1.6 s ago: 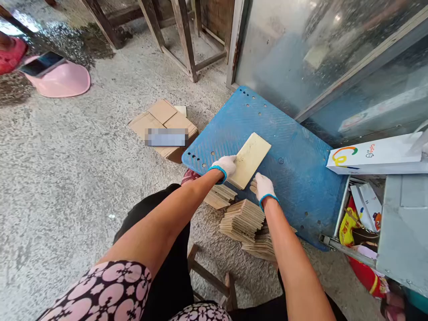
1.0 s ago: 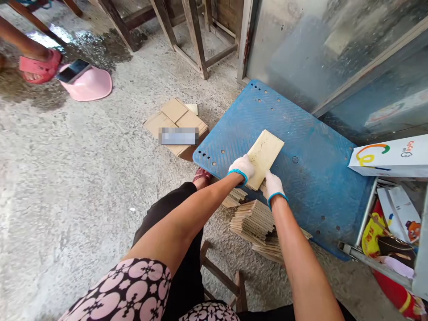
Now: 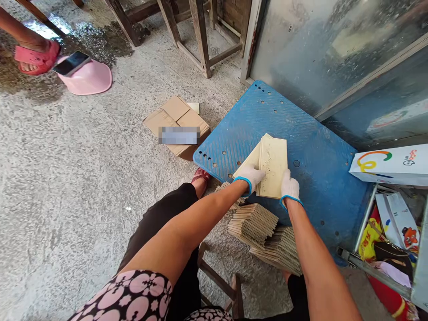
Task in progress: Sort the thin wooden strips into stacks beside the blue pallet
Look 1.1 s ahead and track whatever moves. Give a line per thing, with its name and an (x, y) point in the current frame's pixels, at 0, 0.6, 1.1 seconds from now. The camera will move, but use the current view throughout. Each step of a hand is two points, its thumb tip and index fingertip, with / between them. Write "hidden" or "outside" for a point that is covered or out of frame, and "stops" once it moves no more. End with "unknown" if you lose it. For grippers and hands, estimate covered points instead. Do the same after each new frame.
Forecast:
bunch of thin wooden strips: (272, 167) (270, 203) (261, 288)
left hand: (265, 175)/(262, 173) (279, 188)/(276, 179) (256, 309)/(254, 284)
right hand: (286, 169)/(278, 182) (288, 216)/(275, 216) (284, 294)/(305, 252)

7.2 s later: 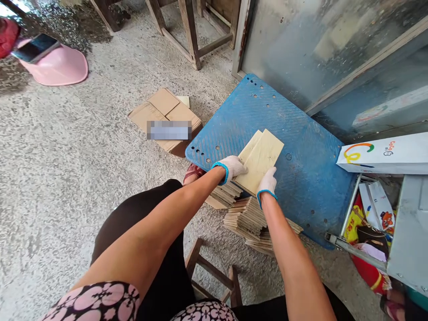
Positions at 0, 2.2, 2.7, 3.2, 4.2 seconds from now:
bunch of thin wooden strips: (259, 161) (211, 256) (206, 215) (205, 214) (213, 211)
right hand: (274, 167)/(261, 172) (216, 261)/(219, 247) (211, 226)/(217, 222) (210, 221)/(217, 219) (242, 235)/(240, 231)

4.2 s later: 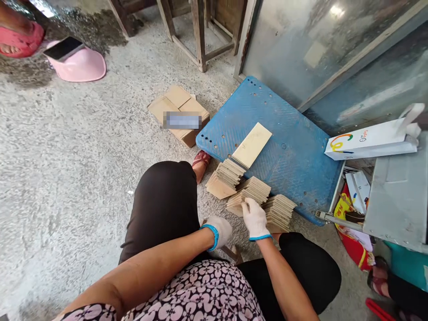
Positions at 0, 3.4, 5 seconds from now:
bunch of thin wooden strips: (251, 145) (275, 220) (218, 196)
left hand: (222, 238)/(224, 239) (295, 224)/(291, 208) (220, 242)/(219, 240)
right hand: (245, 203)/(243, 202) (275, 222)/(267, 212) (222, 205)/(224, 203)

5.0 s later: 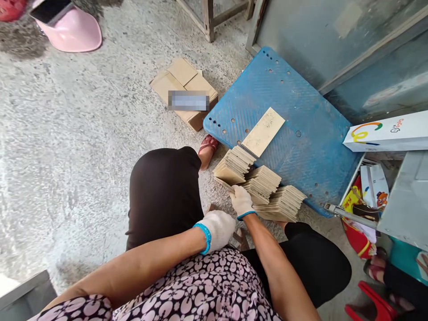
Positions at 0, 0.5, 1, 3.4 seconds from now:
left hand: (229, 230)/(227, 227) (224, 230)/(222, 229) (226, 229)/(226, 227) (262, 135)/(259, 140)

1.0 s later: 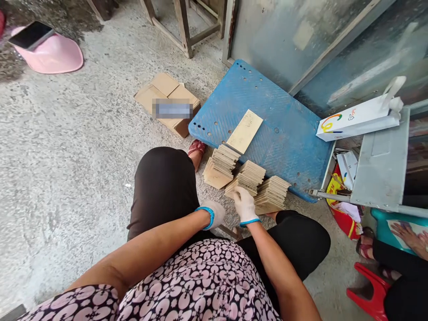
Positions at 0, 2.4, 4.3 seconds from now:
bunch of thin wooden strips: (245, 131) (250, 130) (230, 197)
left hand: (218, 221)/(218, 220) (243, 133)/(240, 139) (224, 199)/(225, 193)
right hand: (235, 193)/(232, 190) (264, 134)/(254, 139) (281, 191)/(281, 186)

